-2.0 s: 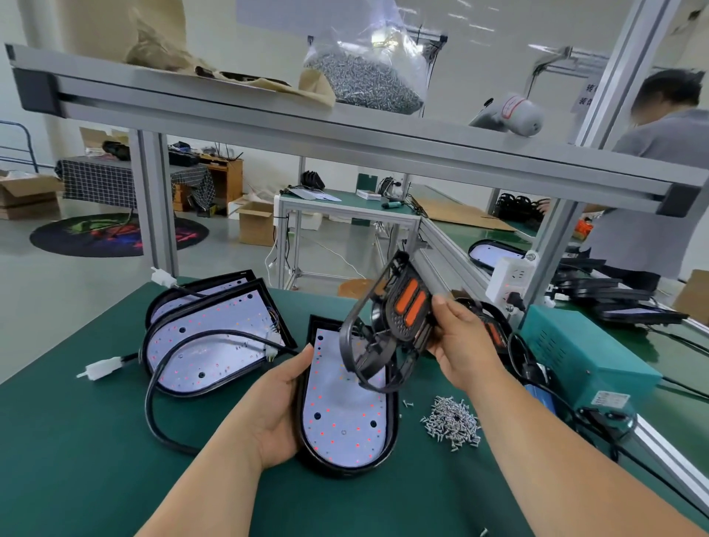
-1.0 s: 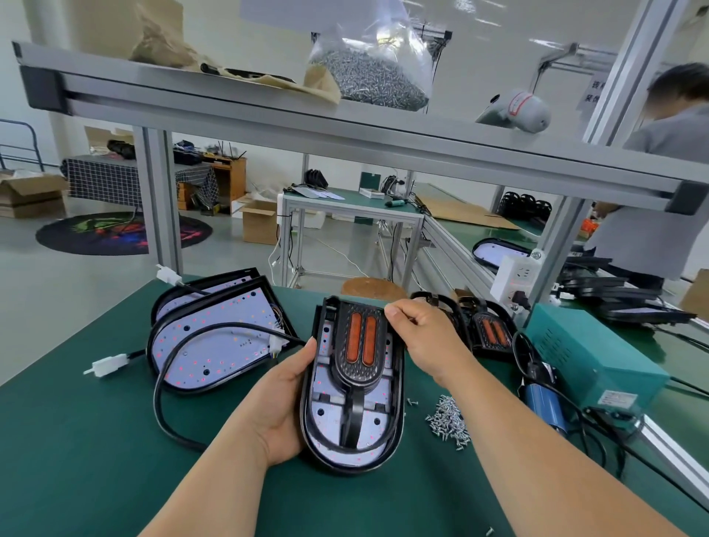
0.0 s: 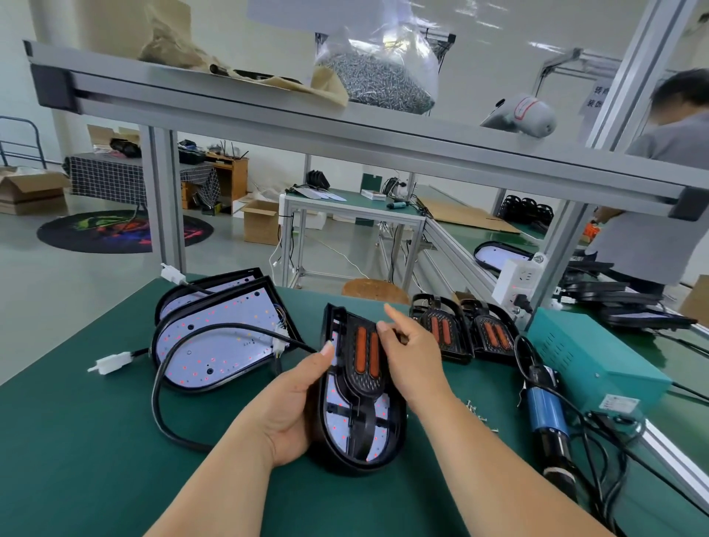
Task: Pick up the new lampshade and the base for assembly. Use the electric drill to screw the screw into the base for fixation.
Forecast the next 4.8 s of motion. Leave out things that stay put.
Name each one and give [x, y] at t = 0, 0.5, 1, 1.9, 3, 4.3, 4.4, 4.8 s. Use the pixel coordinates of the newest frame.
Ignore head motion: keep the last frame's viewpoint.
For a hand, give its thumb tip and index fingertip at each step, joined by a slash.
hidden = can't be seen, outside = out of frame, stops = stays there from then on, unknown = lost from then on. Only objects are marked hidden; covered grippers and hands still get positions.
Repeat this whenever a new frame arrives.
black lamp base with white LED board and cord: [357, 396] [356, 395] [348, 384] [367, 413] [384, 461] [432, 472] stops
black lampshade frame with orange strips: [362, 376] [355, 378] [345, 369] [358, 393] [357, 431] [376, 431] stops
blue and black electric screwdriver: [547, 415] [547, 415] [547, 415] [564, 427] [577, 402] [691, 416] [688, 419] [675, 408]
small silver screw: hidden hidden hidden hidden outside hidden hidden [476, 522]
left hand: [336, 346]/[364, 362] [352, 372]/[357, 365] [343, 368]/[344, 354] [351, 389]/[357, 385] [346, 415]/[300, 442] [522, 516]/[521, 461] [481, 481]/[486, 425] outside
right hand: [379, 322]/[381, 304] [354, 343]/[355, 349] [342, 374]/[346, 369] [521, 407]/[563, 444] [561, 364]/[517, 382] [635, 371]/[597, 351] [649, 370]/[621, 345] [637, 373]/[618, 365]

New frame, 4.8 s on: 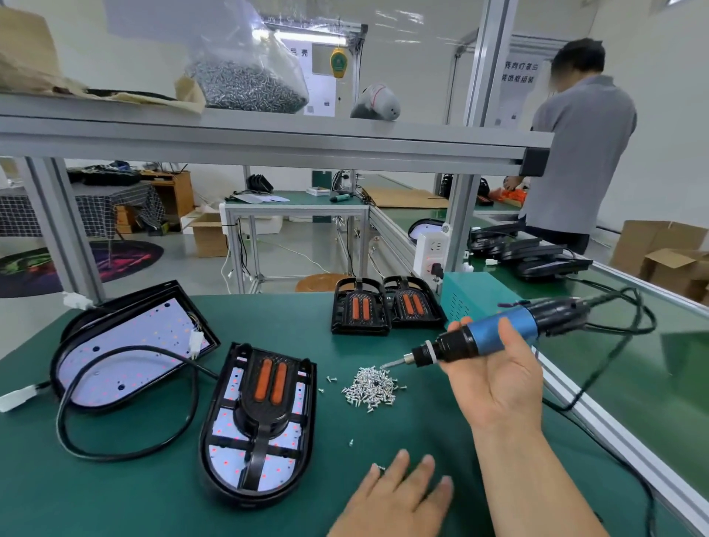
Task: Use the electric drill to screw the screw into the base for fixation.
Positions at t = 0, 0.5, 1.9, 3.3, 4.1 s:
blue and black electric screwdriver: [496, 333] [485, 323] [497, 351] [466, 305] [466, 286]
small silver screw: [380, 467] hidden [351, 397] [337, 380] [331, 346]
left hand: [445, 478]/[465, 489] [354, 438]/[365, 402] [349, 394]/[355, 393] [337, 371]/[337, 385] [328, 354]/[290, 331]
right hand: [493, 313]/[483, 309] [489, 307]/[468, 306] [491, 312]/[488, 321] [487, 287]/[467, 260] [468, 242]/[472, 253]

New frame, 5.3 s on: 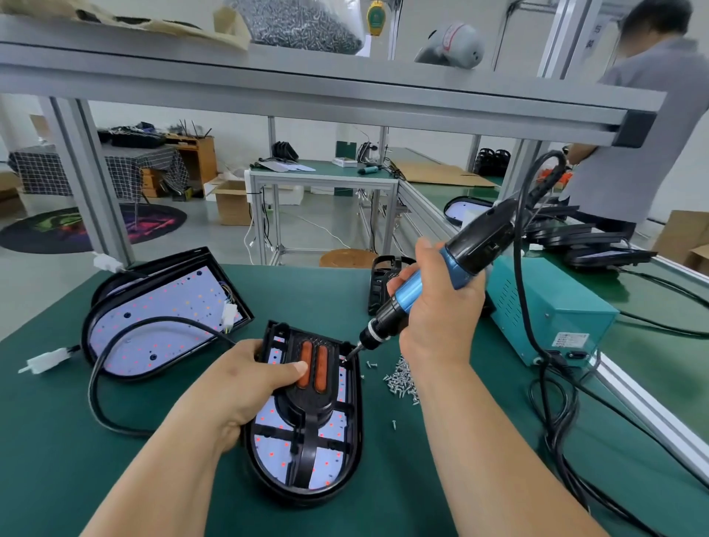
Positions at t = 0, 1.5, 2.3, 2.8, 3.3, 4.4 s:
black lamp base with white LED board and cord: [305, 412] [307, 411] [336, 427] stops
black lampshade frame with orange strips: [309, 395] [311, 393] [344, 414] stops
blue and black electric screwdriver: [434, 277] [453, 273] [509, 261] [510, 263] [501, 242] [496, 243]
small silver screw: [393, 424] [393, 424] [373, 376] [359, 344] [341, 322] [336, 325]
left hand: [304, 371]/[302, 364] [309, 368]/[301, 362] [375, 423]/[396, 431] [350, 341]/[358, 332] [337, 328]/[341, 304] [334, 325]/[336, 312]
right hand: [418, 242]/[435, 247] [443, 231]/[457, 243] [498, 224]/[511, 237] [512, 216]/[511, 229] [503, 189]/[496, 207] [496, 187]/[491, 208]

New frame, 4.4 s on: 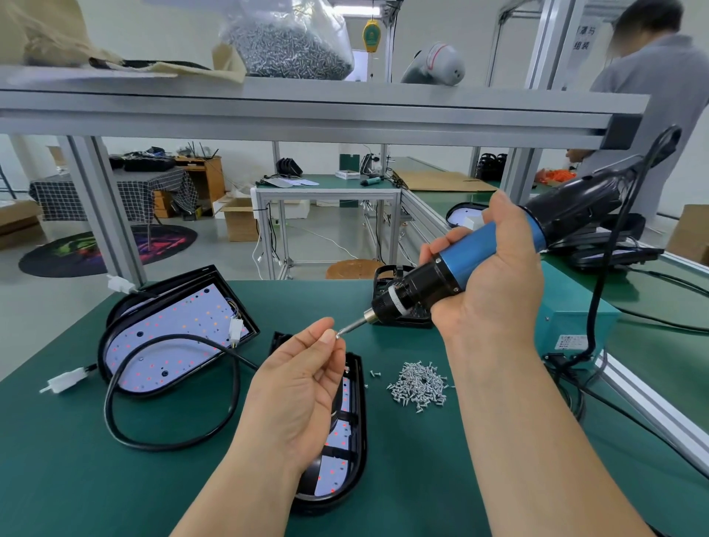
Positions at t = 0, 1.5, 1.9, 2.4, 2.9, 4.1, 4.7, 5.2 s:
black lamp base with white LED board and cord: [336, 432] [313, 425] [311, 426] [310, 428] [308, 430] [304, 407] [304, 402] [308, 399]
black lampshade frame with orange strips: [341, 419] [317, 414] [316, 415] [316, 417] [314, 419] [307, 393] [306, 388] [309, 385]
blue and black electric screwdriver: [484, 250] [375, 289] [353, 301] [339, 307] [332, 311] [421, 277] [475, 342] [477, 340]
small silver screw: [336, 335] [282, 419] [273, 435] [266, 443] hidden hidden hidden hidden
left hand: [334, 336]/[335, 323] [295, 367]/[294, 368] [294, 378]/[304, 372] [299, 376]/[302, 380] [301, 381]/[299, 385] [287, 365]/[293, 360] [284, 363]/[287, 356] [298, 375]/[300, 365]
right hand: [479, 197]/[478, 217] [361, 242]/[372, 259] [341, 256]/[354, 272] [324, 262]/[337, 274] [317, 265]/[331, 280] [420, 212]/[420, 246] [462, 338]/[468, 332] [474, 347]/[481, 344]

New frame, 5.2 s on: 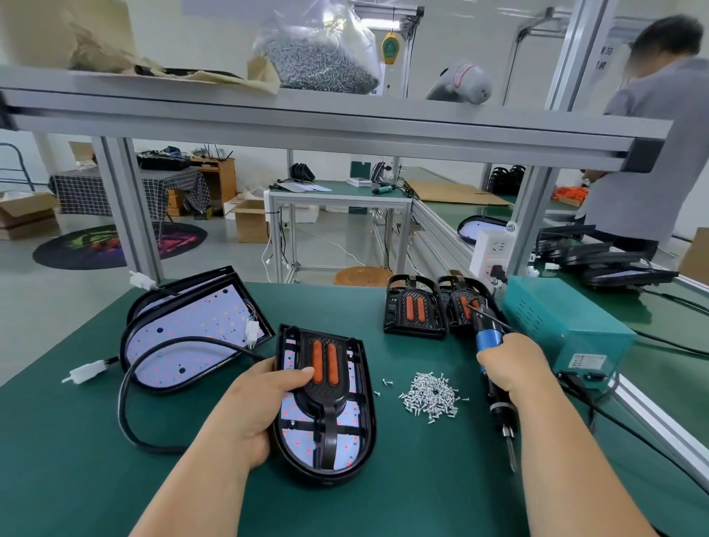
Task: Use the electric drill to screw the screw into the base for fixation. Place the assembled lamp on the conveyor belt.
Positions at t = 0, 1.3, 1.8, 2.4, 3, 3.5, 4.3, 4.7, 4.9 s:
black lamp base with white LED board and cord: [323, 404] [322, 360] [319, 343] [229, 317] [288, 336] [323, 359] [356, 355] [323, 370] [301, 361]
black lampshade frame with orange strips: [325, 390] [324, 342] [321, 330] [226, 305] [286, 321] [325, 348] [357, 345] [327, 357] [301, 349]
blue and black electric screwdriver: [492, 354] [508, 363] stops
left hand: [313, 379]/[315, 369] [227, 322]/[232, 337] [294, 313]/[302, 324] [219, 314]/[220, 303] [271, 336]/[287, 324] [314, 362]/[313, 330] [277, 326]/[273, 339] [304, 350]/[298, 323] [278, 350]/[272, 320]
right hand: [486, 361]/[493, 359] [349, 313]/[328, 324] [352, 314]/[331, 315] [347, 371]/[368, 363] [338, 342]/[329, 332] [337, 325]/[319, 325] [357, 327]/[337, 308] [330, 336]/[318, 331] [330, 324]/[334, 342]

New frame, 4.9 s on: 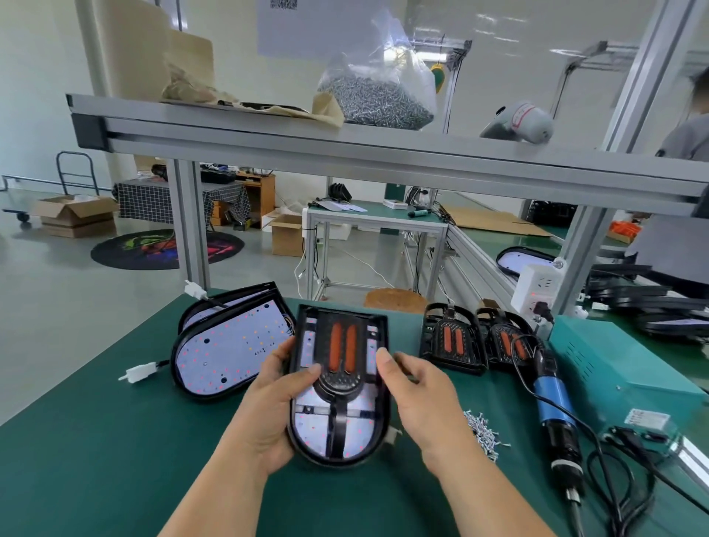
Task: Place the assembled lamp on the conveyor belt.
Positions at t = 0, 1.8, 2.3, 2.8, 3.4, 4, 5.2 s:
black lamp base with white LED board and cord: [340, 385] [339, 354] [567, 413] hidden hidden hidden hidden
black lampshade frame with orange strips: [341, 373] [340, 343] [577, 397] hidden hidden hidden hidden
left hand: [320, 372]/[313, 340] [301, 364]/[315, 343] unknown
right hand: [372, 351]/[373, 369] [388, 354]/[352, 360] [677, 449]/[652, 494] unknown

